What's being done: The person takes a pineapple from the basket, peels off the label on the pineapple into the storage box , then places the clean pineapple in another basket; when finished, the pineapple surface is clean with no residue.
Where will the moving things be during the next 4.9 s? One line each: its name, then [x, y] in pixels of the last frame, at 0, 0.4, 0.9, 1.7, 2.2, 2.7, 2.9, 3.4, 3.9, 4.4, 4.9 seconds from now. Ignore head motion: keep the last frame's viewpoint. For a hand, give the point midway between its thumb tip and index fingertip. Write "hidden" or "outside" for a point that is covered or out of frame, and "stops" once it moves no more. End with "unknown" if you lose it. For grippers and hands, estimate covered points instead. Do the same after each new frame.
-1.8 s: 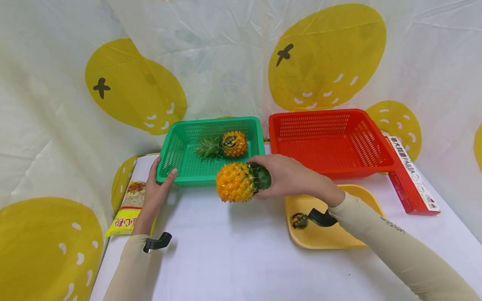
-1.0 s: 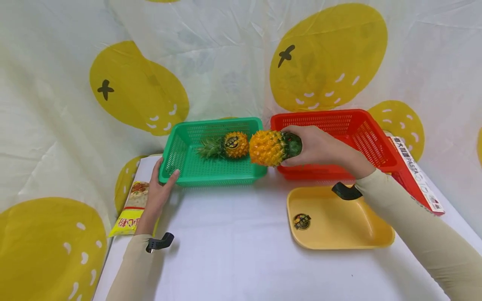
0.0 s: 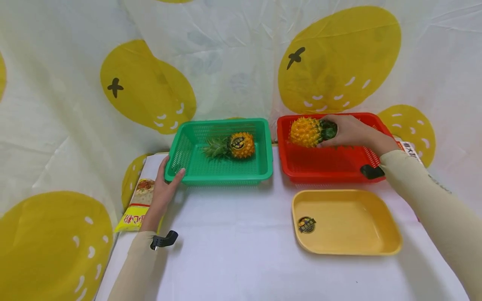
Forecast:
small pineapple: [313, 132] [316, 134] [310, 137] [303, 138] stops
right hand: [324, 133] [326, 136] [319, 138] [313, 138] [312, 138] [313, 139] [314, 138] [311, 132] [292, 131] [268, 135] [250, 137]

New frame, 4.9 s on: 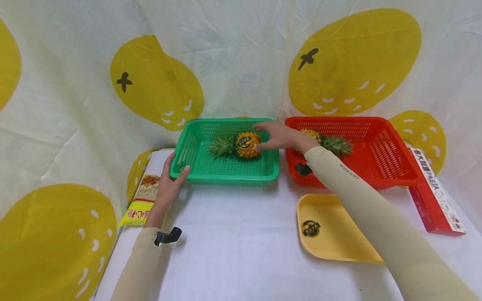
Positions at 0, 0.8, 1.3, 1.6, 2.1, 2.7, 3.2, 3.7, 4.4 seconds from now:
right hand: [258, 138] [249, 137] [247, 138] [246, 140] [246, 143] [246, 142] [245, 140] [246, 141] [241, 144]

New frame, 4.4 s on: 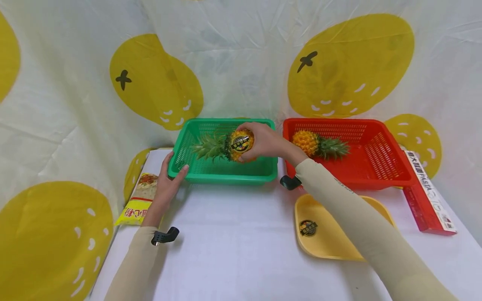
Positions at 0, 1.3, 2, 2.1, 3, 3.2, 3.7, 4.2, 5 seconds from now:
small pineapple: [232, 145] [237, 173] [238, 195] [238, 198] [238, 215] [239, 216] [240, 221] stops
right hand: [242, 144] [247, 173] [249, 195] [249, 198] [250, 215] [251, 217] stops

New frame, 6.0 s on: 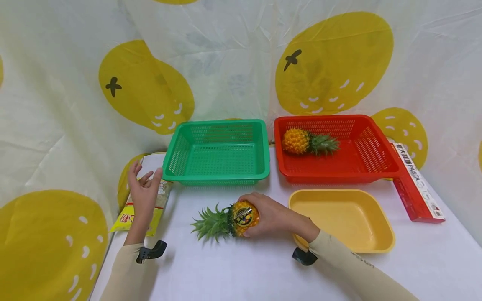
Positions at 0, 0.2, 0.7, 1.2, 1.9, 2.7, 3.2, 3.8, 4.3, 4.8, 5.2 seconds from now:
left hand: [151, 165] [149, 164] [174, 171] [216, 196] [234, 211] [238, 218] stops

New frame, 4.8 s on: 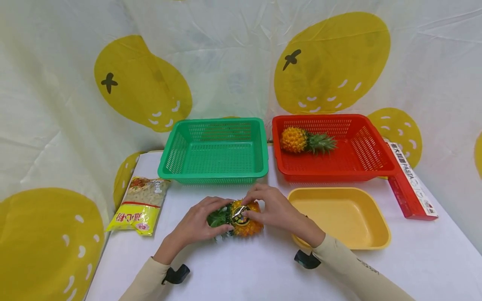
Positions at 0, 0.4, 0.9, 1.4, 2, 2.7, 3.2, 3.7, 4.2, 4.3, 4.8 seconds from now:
round black and gold label: [241, 215] [241, 216] [251, 211] [283, 202] [306, 208] stops
right hand: [246, 212] [246, 212] [260, 211] [293, 202] [316, 206] [318, 205] [322, 204] [317, 199] [300, 196] [297, 195] [272, 194]

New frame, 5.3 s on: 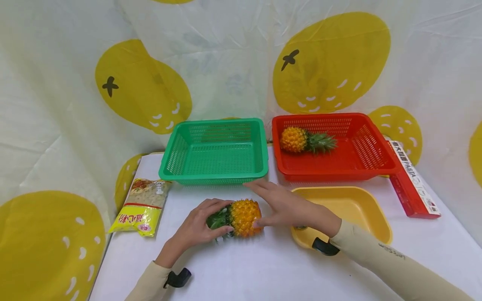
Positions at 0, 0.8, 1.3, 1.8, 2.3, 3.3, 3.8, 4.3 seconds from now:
left hand: [236, 217] [236, 216] [236, 217] [207, 186] [180, 166] [178, 163] stops
right hand: [252, 205] [242, 216] [242, 218] [244, 219] [244, 219] [244, 218] [245, 218] [249, 212]

